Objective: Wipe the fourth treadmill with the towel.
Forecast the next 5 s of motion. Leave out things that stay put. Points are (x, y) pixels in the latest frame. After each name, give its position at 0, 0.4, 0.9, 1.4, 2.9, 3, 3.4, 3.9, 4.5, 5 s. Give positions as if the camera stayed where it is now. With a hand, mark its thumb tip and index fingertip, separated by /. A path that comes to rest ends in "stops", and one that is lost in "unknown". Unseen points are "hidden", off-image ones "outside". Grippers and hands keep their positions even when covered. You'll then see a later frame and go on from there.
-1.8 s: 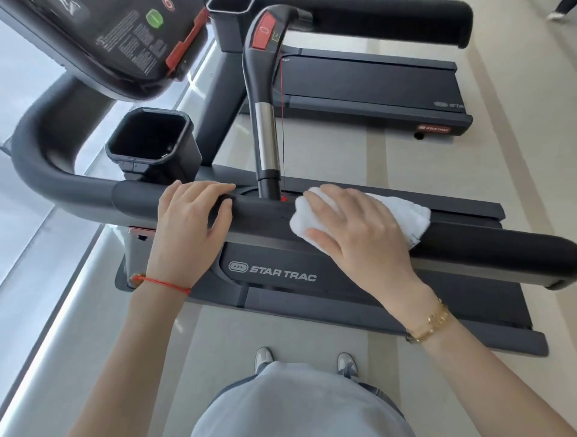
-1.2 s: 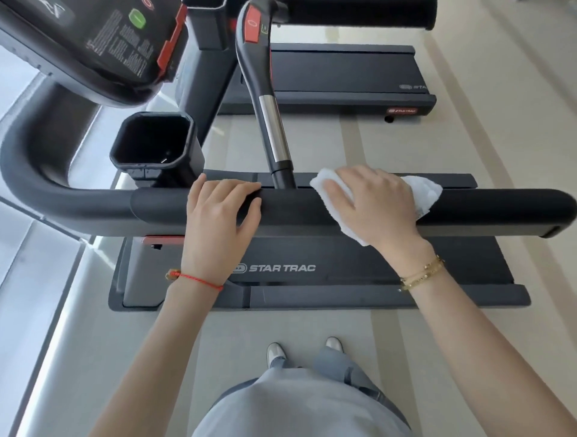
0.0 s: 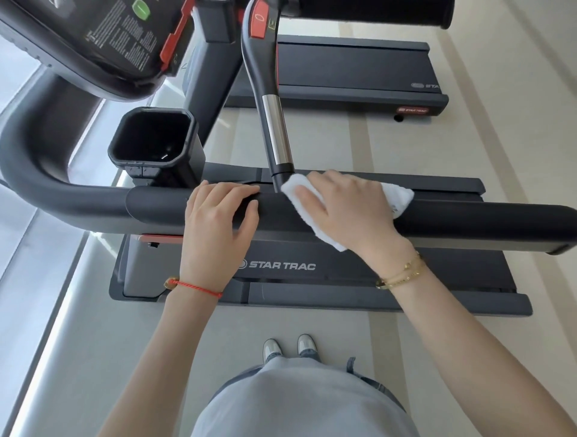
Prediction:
white towel: (344, 205) (362, 204) (349, 209) (340, 210) (567, 230) (560, 226) (558, 230) (558, 231) (551, 227) (500, 212)
left hand: (249, 201)/(254, 191) (248, 202)/(253, 191) (246, 202)/(253, 190) (252, 202)/(257, 191) (495, 201)/(484, 206) (493, 202)/(484, 205) (494, 202)/(484, 206) (495, 202)/(483, 207) (495, 201)/(482, 208) (439, 199)/(433, 192)
right hand: (304, 187)/(320, 193) (326, 178)/(342, 195) (312, 194)/(321, 187) (303, 200)/(311, 186) (570, 215)/(554, 197) (558, 200)/(531, 198) (565, 212)/(542, 197) (561, 214)/(546, 198) (550, 207)/(524, 198) (469, 201)/(458, 194)

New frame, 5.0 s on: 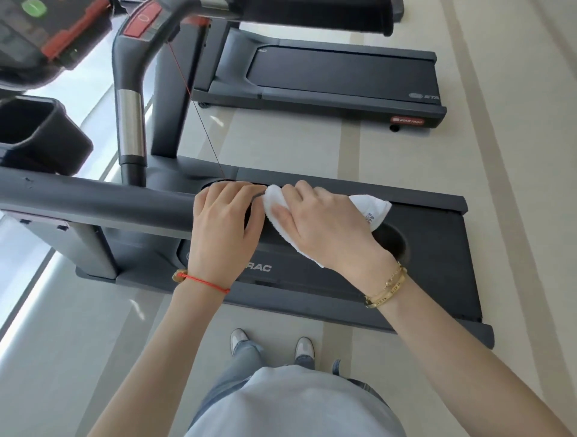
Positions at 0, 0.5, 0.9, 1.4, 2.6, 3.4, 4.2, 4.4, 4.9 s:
white towel: (325, 219) (218, 199) (128, 184) (57, 177) (58, 176) (74, 125) (55, 114) (41, 108) (46, 112)
left hand: (254, 198)/(261, 192) (146, 188)/(155, 184) (22, 170)/(38, 160) outside outside outside/(4, 93) (4, 114)/(16, 100) (3, 114)/(16, 103) (3, 114)/(14, 110)
right hand: (279, 203)/(294, 198) (169, 189)/(198, 184) (76, 176)/(112, 169) (8, 171)/(44, 156) (11, 180)/(42, 161) (56, 110)/(76, 92) (48, 105)/(21, 87) (28, 101)/(4, 85) (28, 104)/(25, 94)

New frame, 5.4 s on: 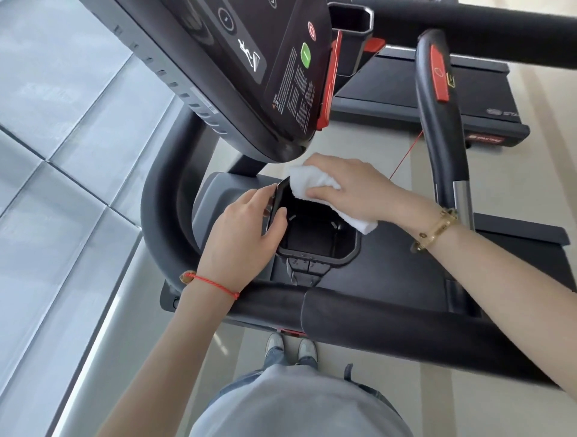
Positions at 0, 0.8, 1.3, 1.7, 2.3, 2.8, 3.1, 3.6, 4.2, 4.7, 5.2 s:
white towel: (327, 194) (349, 221) (346, 229) (328, 195) (322, 192) (348, 224) (350, 202) (369, 245) (333, 236) (329, 243) (340, 239)
left hand: (282, 207)/(279, 185) (282, 206)/(279, 187) (282, 205)/(278, 184) (279, 204)/(276, 184) (281, 206)/(280, 183) (282, 205)/(280, 183) (281, 206)/(277, 184) (270, 218)/(274, 194) (258, 220)/(266, 200) (259, 221)/(266, 202) (267, 213)/(274, 197)
right hand: (306, 186)/(303, 170) (338, 209)/(353, 183) (336, 219)/(355, 182) (312, 188)/(299, 164) (303, 182)/(292, 167) (334, 213)/(351, 174) (332, 186)/(340, 170) (378, 243)/(362, 200) (291, 260)/(288, 237) (276, 240)/(297, 250) (335, 271)/(333, 239)

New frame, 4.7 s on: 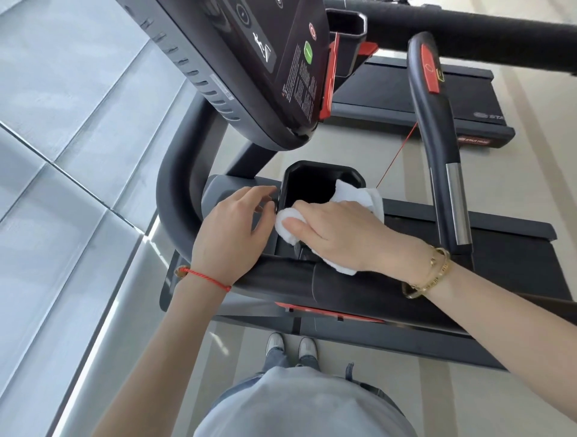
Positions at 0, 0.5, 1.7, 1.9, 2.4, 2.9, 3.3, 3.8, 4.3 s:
white towel: (335, 221) (347, 216) (345, 184) (356, 193) (345, 186) (339, 186) (319, 176) (325, 181) (355, 210)
left hand: (269, 203)/(275, 186) (277, 195)/(283, 181) (282, 190)/(284, 172) stops
right hand: (287, 219)/(306, 229) (343, 245)/(339, 217) (327, 186)/(330, 153) (338, 192)/(342, 161) (327, 188)/(329, 159) (322, 191)/(323, 157) (292, 167)/(303, 163) (302, 174)/(305, 157) (343, 196)/(352, 170)

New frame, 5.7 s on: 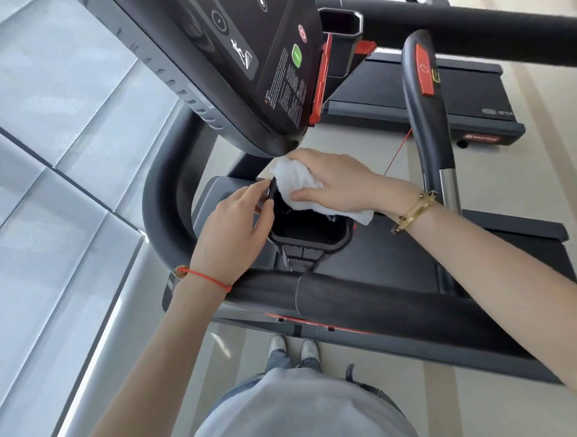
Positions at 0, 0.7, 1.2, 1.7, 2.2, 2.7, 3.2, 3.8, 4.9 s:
white towel: (311, 191) (319, 194) (316, 192) (340, 219) (343, 226) (344, 224) (348, 222) (321, 193) (348, 220)
left hand: (269, 202)/(271, 180) (268, 202)/(269, 179) (268, 201)/(270, 180) (269, 200)/(274, 172) (280, 195)/(286, 165) (282, 195)/(289, 165) (282, 195)/(287, 164) (281, 197)/(285, 169) (279, 194)/(283, 167)
right hand: (290, 192)/(288, 157) (306, 193)/(306, 161) (301, 188)/(301, 166) (327, 210)/(349, 188) (330, 224)/(352, 205) (331, 221)/(353, 202) (331, 217)/(352, 191) (310, 195)/(316, 168) (334, 214)/(350, 187)

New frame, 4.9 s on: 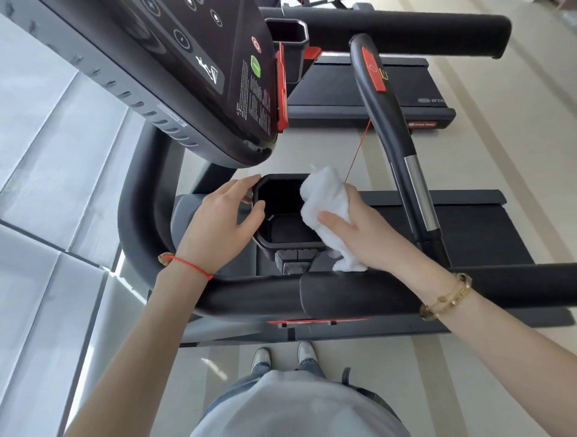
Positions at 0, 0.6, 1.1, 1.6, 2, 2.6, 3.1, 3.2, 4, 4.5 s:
white towel: (330, 214) (297, 236) (277, 208) (289, 246) (378, 269) (511, 270) (566, 271) (552, 271) (482, 285) (518, 279)
left hand: (261, 201)/(259, 173) (238, 222)/(250, 202) (220, 226)/(233, 207) (230, 230)/(243, 213) (274, 252)/(280, 231) (386, 268)/(385, 253) (407, 268)/(410, 266) (407, 268)/(411, 266) (408, 272)/(410, 267) (450, 272)/(448, 264)
right hand: (317, 211)/(326, 183) (254, 244)/(281, 237) (251, 183)/(274, 198) (276, 249)/(270, 231) (367, 281)/(360, 254) (478, 278)/(474, 255) (536, 274)/(524, 256) (518, 271)/(510, 254) (455, 294)/(451, 255) (494, 283)/(492, 256)

